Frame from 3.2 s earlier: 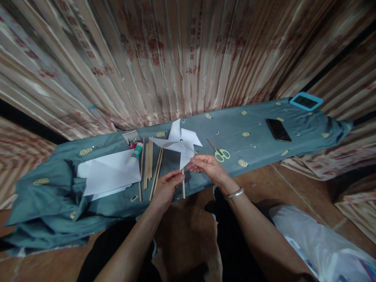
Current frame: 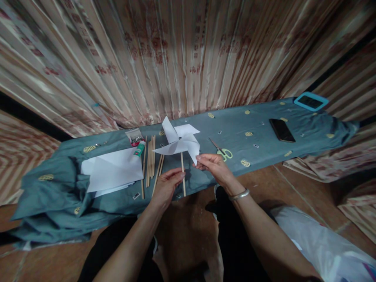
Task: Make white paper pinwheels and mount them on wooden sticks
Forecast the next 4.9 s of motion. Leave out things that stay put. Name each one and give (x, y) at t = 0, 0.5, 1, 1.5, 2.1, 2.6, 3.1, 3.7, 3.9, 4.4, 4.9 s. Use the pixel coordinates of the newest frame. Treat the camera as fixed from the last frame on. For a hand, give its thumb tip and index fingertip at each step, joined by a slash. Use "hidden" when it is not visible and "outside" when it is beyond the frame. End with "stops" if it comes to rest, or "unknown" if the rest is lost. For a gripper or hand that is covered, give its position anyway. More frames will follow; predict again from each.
white paper pinwheel on a wooden stick: (180, 142) (181, 142) (182, 142) (182, 143) (181, 142) (193, 147) (188, 144) (184, 142) stops
left hand: (188, 173)/(183, 170) (187, 173)/(184, 170) (188, 174)/(184, 170) (188, 174)/(184, 170) (187, 174)/(183, 170) (193, 182)/(189, 176) (189, 178)/(186, 173) (189, 174)/(184, 170) stops
right hand: (196, 158)/(195, 164) (191, 160)/(190, 168) (189, 162)/(189, 171) (186, 164)/(187, 172) (198, 152)/(199, 163) (215, 140)/(212, 144) (211, 143)/(210, 146) (205, 148)/(204, 153) (204, 149)/(203, 155) (196, 153)/(197, 159) (193, 156)/(194, 163)

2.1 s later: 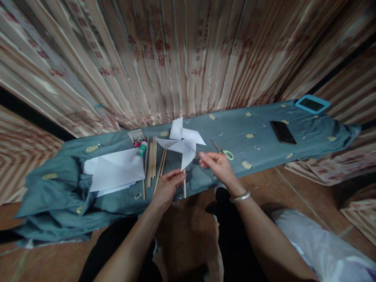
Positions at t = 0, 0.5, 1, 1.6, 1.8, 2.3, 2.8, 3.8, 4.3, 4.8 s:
white paper pinwheel on a wooden stick: (183, 143) (195, 148) (189, 145) (186, 143) (185, 143) (184, 142) (184, 142) (185, 143) stops
left hand: (188, 175)/(184, 171) (194, 183)/(190, 177) (191, 179)/(187, 174) (190, 175)/(186, 171) (189, 175)/(185, 171) (189, 174)/(185, 170) (189, 174)/(185, 170) (189, 175)/(185, 170) (189, 178)/(186, 173) (189, 178)/(186, 174)
right hand: (200, 154)/(200, 164) (217, 141)/(213, 145) (212, 145)/(211, 148) (207, 149)/(205, 154) (205, 151)/(204, 156) (198, 154)/(198, 161) (194, 157)/(195, 164) (187, 161)/(188, 169) (217, 141)/(216, 141) (212, 146)/(211, 147)

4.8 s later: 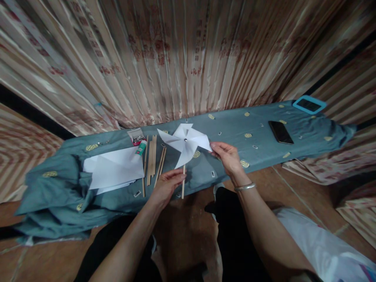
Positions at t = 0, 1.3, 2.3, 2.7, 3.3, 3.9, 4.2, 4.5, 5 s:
right hand: (210, 145)/(210, 145) (195, 154)/(196, 160) (185, 159)/(187, 166) (182, 161)/(185, 168) (211, 142)/(211, 143) (208, 146)/(209, 145) (206, 147)/(207, 147) (203, 150)/(205, 149) (198, 153)/(200, 153)

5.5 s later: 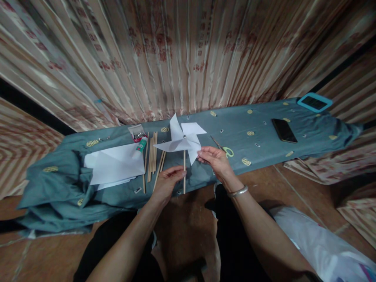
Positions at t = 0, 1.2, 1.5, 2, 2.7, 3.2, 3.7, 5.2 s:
white paper pinwheel on a wooden stick: (184, 140) (186, 139) (188, 138) (194, 134) (199, 126) (231, 113) (240, 107) (238, 114)
left hand: (188, 172)/(185, 168) (190, 171)/(187, 167) (192, 170)/(189, 166) (198, 166)/(193, 163) (206, 155)/(201, 153) (202, 160)/(198, 156) (199, 162)/(196, 158) unknown
right hand: (196, 153)/(199, 151) (197, 151)/(198, 157) (195, 152)/(197, 159) (199, 155)/(199, 160) (200, 164)/(201, 170) (225, 152)/(224, 157) (248, 135)/(248, 139) (226, 144)/(227, 146)

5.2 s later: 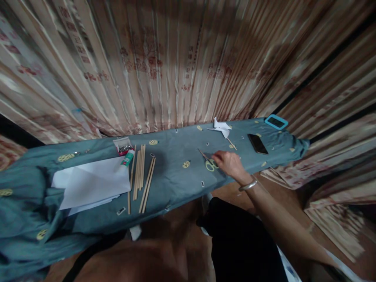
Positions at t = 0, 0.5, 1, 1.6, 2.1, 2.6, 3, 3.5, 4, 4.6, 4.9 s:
green and white glue stick: (126, 161) (126, 161) (126, 161) (126, 161) (126, 161) (126, 161) (126, 161) (126, 161) (126, 161) (145, 156) (153, 153)
right hand: (213, 157)/(214, 159) (171, 197)/(170, 199) (172, 186)/(170, 189) (166, 177)/(165, 179) (168, 178)/(165, 178) (167, 179)/(165, 178) (167, 180)/(164, 178) (167, 179)/(164, 179) (158, 178)/(153, 175) (126, 160)/(125, 160) (149, 153)/(155, 152)

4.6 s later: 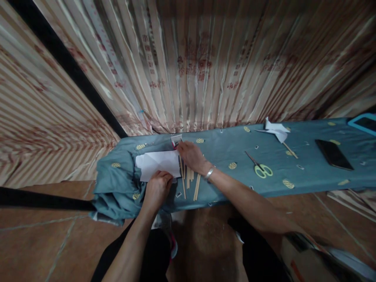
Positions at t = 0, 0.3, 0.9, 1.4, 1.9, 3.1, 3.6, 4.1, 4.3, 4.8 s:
white square paper sheet: (160, 164) (162, 165) (159, 165) (156, 163) (153, 164) (162, 161) (162, 164) (195, 128) (218, 140) (229, 167)
white square paper sheet: hidden hidden hidden hidden hidden hidden (164, 175) (158, 164) stops
left hand: (171, 178)/(174, 180) (172, 179)/(174, 180) (170, 177)/(173, 179) (161, 175)/(166, 175) (150, 177)/(155, 175) (159, 175)/(162, 172) (159, 175)/(153, 158) (199, 183)/(203, 174) (208, 185)/(215, 182) (198, 174)/(203, 168)
right hand: (183, 152)/(181, 152) (199, 148)/(203, 148) (192, 160)/(188, 159) unknown

